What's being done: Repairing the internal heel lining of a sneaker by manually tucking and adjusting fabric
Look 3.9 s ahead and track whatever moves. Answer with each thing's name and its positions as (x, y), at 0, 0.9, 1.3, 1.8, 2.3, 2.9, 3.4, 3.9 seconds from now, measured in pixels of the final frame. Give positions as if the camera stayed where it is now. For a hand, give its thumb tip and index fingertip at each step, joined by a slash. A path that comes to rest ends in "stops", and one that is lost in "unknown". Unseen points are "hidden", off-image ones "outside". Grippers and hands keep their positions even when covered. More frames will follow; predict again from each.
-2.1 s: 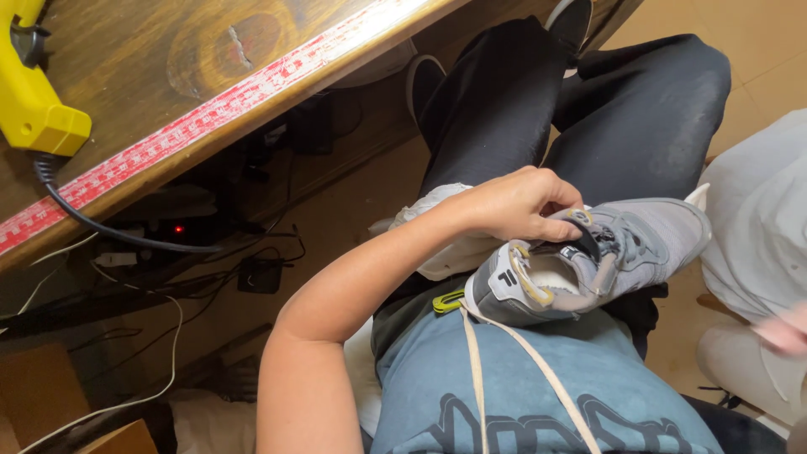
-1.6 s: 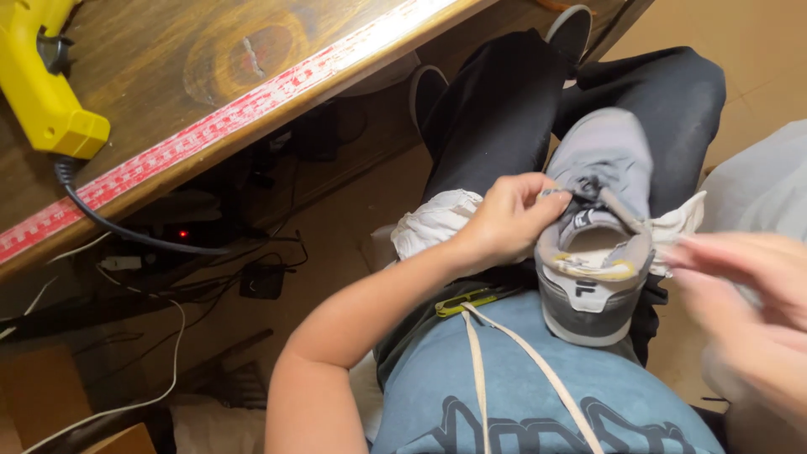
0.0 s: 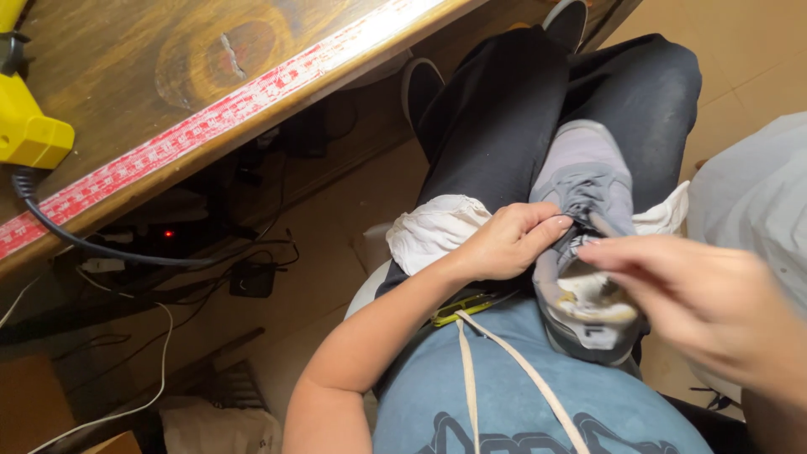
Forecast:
gray Fila sneaker: (585, 230) (630, 221) (639, 233) stops
left hand: (569, 220)/(540, 240) (619, 220)/(582, 240) (626, 230)/(586, 248) (615, 228)/(585, 248) (613, 226)/(587, 247) (610, 229)/(580, 244) (611, 233)/(594, 253) (615, 234)/(579, 247)
right hand: (626, 280)/(598, 255) (636, 282)/(629, 271) (631, 299)/(630, 289) (605, 285)/(600, 294) (604, 282)/(598, 290) (602, 273)/(598, 282) (606, 271)/(602, 278) (610, 271)/(617, 266)

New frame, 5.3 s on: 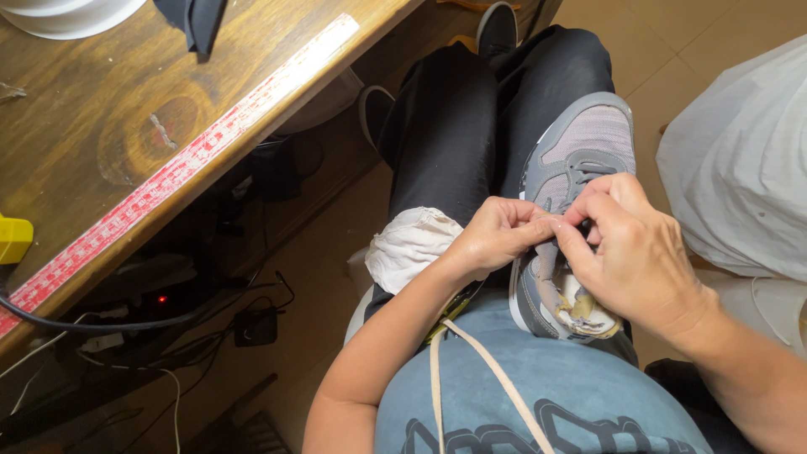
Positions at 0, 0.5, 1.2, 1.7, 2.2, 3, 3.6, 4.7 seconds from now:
thin sewing needle: hidden hidden hidden (581, 144) (681, 220) hidden hidden (571, 241)
left hand: (560, 222)/(544, 241) (553, 219)/(535, 238) (556, 212)/(533, 240) (553, 229)/(541, 245) (557, 238)/(540, 242) (551, 217)/(529, 230) (544, 219)/(551, 221) (556, 224)/(559, 232)
right hand: (559, 227)/(576, 226) (563, 225)/(575, 232) (564, 214)/(569, 218) (652, 71)/(645, 92) (677, 259)/(686, 229) (575, 198)/(578, 201) (660, 270)/(616, 275) (580, 252)/(578, 250)

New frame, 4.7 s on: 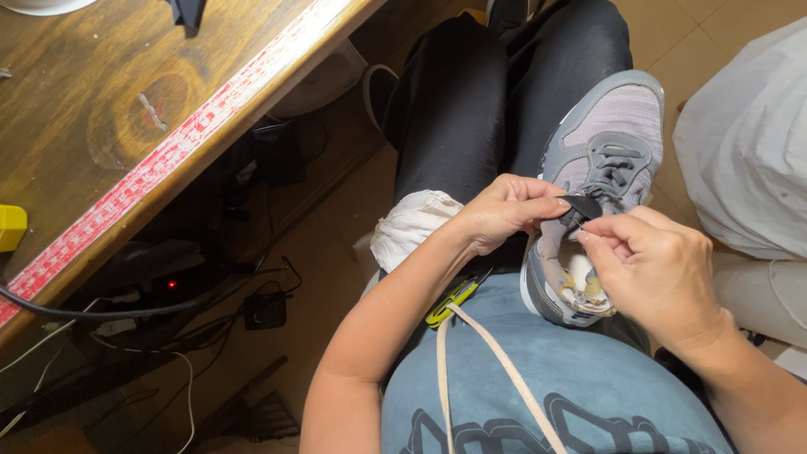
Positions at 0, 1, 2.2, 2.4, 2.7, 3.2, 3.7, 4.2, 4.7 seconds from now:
right hand: (592, 235)/(589, 232) (577, 241)/(591, 241) (577, 237)/(590, 238) (577, 236)/(590, 239) (574, 229)/(584, 232) (594, 242)/(591, 242) (604, 248)/(600, 253) (591, 240)/(592, 241) (587, 249)/(596, 238)

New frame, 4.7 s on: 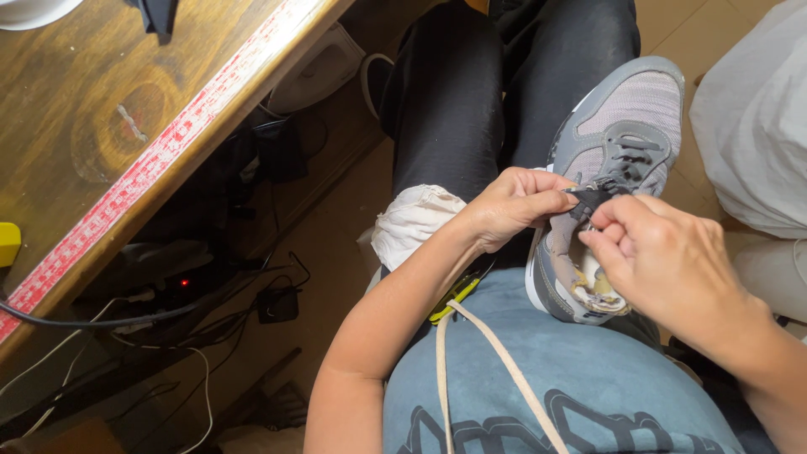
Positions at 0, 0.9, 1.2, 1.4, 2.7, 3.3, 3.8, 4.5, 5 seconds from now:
left hand: (576, 201)/(586, 205) (574, 201)/(583, 204) (575, 204)/(579, 207) (576, 205)/(582, 207) (582, 205)/(585, 204) (586, 210)/(576, 208) (576, 183)/(568, 210) (584, 183)/(564, 213) (584, 184)/(577, 210)
right hand: (590, 241)/(599, 229) (595, 218)/(604, 211) (587, 225)/(602, 206) (600, 211)/(589, 199) unknown

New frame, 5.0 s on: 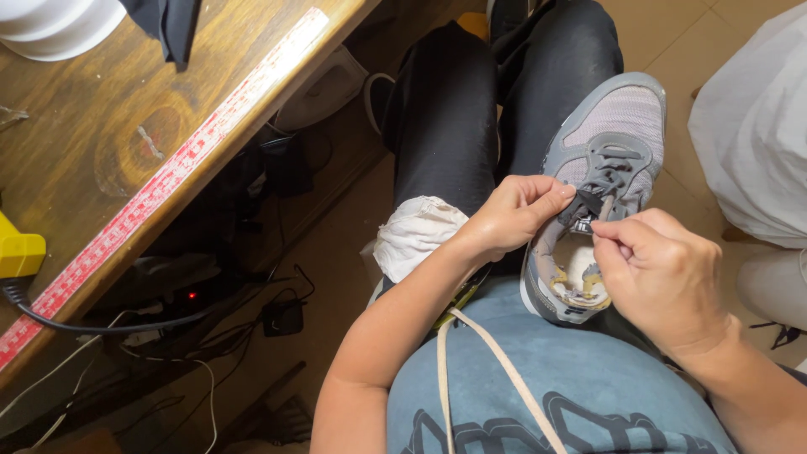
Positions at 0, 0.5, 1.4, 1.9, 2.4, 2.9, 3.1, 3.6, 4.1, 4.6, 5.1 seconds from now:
thin sewing needle: (586, 223) (588, 225) (591, 228) (591, 227) (585, 223) (578, 227) (578, 226) (580, 225) (581, 226) (590, 228) (601, 233)
left hand: (573, 190)/(568, 214) (573, 186)/(573, 208) (579, 192)/(579, 215) (579, 195)/(578, 216) (571, 198)/(572, 213) (567, 200)/(571, 212) (565, 203)/(571, 216) (568, 203)/(574, 212) stops
right hand: (610, 233)/(596, 228) (768, 325)/(765, 312) (613, 240)/(610, 229) (612, 237)/(610, 232) (605, 234)/(601, 232) (587, 226)/(590, 229) (589, 224)/(590, 228) (591, 224)/(594, 227) (594, 225)/(595, 228) (606, 233)/(604, 228) (618, 237)/(618, 233)

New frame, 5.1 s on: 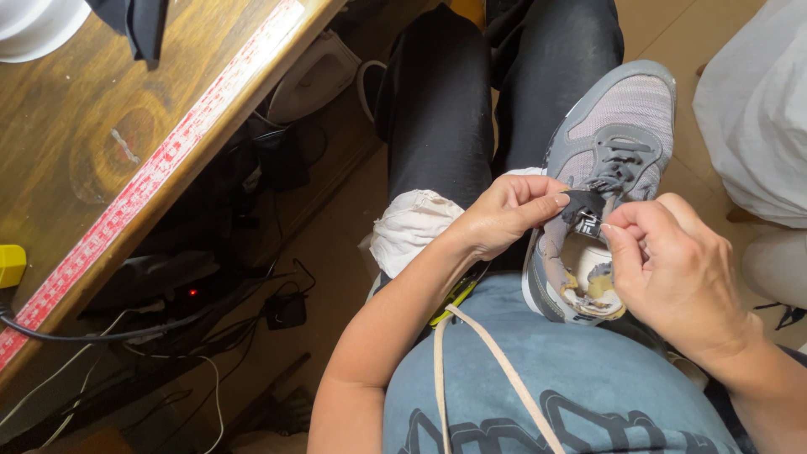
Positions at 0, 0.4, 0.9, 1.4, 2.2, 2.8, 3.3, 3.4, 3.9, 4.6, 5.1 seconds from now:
thin sewing needle: (598, 224) (593, 220) (591, 220) (588, 216) (585, 213) (582, 214) (585, 221) (584, 219) (575, 213) (585, 217) (594, 215)
right hand: (616, 229)/(615, 224) (611, 227)/(612, 224) (611, 226)/(611, 216) (607, 222)/(606, 219) (600, 217)/(599, 218) (592, 218)/(591, 219) (593, 230)/(597, 231) (589, 228)/(594, 226) (584, 220)/(586, 220) (595, 226)/(596, 222) (602, 225)/(602, 221)

